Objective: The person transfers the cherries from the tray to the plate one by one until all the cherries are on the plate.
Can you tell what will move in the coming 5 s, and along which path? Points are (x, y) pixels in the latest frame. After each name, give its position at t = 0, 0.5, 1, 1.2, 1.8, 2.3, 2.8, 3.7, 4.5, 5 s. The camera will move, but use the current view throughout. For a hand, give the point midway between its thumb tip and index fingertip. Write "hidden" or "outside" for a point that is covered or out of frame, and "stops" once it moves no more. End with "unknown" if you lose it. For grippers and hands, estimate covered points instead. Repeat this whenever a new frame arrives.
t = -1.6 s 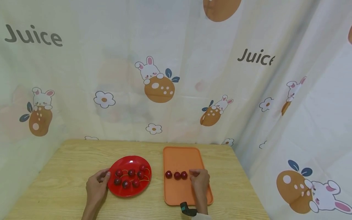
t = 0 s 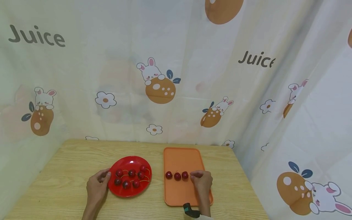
dark red cherry: (185, 175) (184, 172) (182, 171) (181, 171) (180, 168) (178, 168) (177, 169) (172, 165) (162, 166) (155, 166)
right hand: (197, 172) (195, 170) (193, 170) (193, 171) (192, 170) (190, 169) (189, 168) (185, 166) (177, 167) (171, 167)

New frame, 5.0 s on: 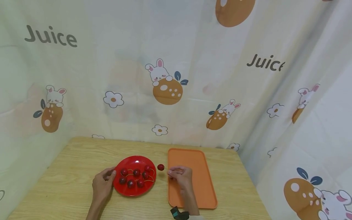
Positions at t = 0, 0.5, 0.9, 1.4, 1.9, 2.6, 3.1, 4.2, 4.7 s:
dark red cherry: (161, 167) (157, 167) (155, 167) (153, 167) (150, 168) (145, 167) (142, 166) stops
right hand: (176, 168) (172, 168) (170, 167) (168, 166) (165, 166) (160, 165) (156, 165) (152, 164) (153, 164)

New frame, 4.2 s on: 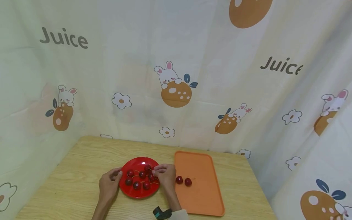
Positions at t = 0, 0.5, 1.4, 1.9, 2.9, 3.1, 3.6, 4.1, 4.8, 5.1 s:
right hand: (160, 168) (161, 168) (167, 168) (174, 168) (195, 170) (200, 172) (203, 176) (201, 177) stops

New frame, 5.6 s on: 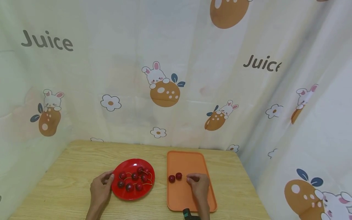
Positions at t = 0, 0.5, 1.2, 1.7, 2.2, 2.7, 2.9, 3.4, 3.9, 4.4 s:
dark red cherry: (179, 176) (179, 174) (181, 173) (180, 171) (179, 170) (177, 169) (177, 169) (174, 167) (171, 167) (168, 164)
right hand: (193, 174) (193, 173) (195, 170) (194, 168) (193, 168) (192, 168) (191, 168) (189, 166) (186, 166) (183, 164)

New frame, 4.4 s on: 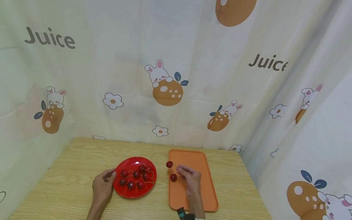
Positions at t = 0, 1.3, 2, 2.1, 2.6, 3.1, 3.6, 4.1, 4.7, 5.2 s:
dark red cherry: (169, 164) (158, 163) (151, 164) (150, 164) (145, 165) (140, 165) (137, 165) (135, 167) stops
right hand: (185, 164) (174, 163) (167, 163) (166, 164) (161, 164) (156, 163) (152, 161) (148, 163) (148, 164) (151, 163)

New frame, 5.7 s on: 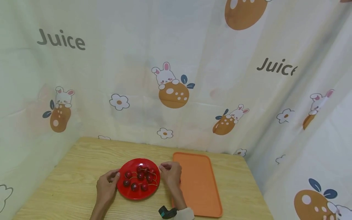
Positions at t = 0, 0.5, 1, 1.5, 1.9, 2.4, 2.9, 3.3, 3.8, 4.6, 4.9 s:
dark red cherry: (176, 181) (176, 181) (176, 181) (176, 181) (176, 181) (176, 181) (181, 181) (178, 179) (172, 174) (160, 171) (157, 170)
right hand: (167, 163) (180, 160) (185, 162) (187, 165) (186, 168) (188, 170) (187, 168) (185, 166) (178, 163) (166, 161) (164, 160)

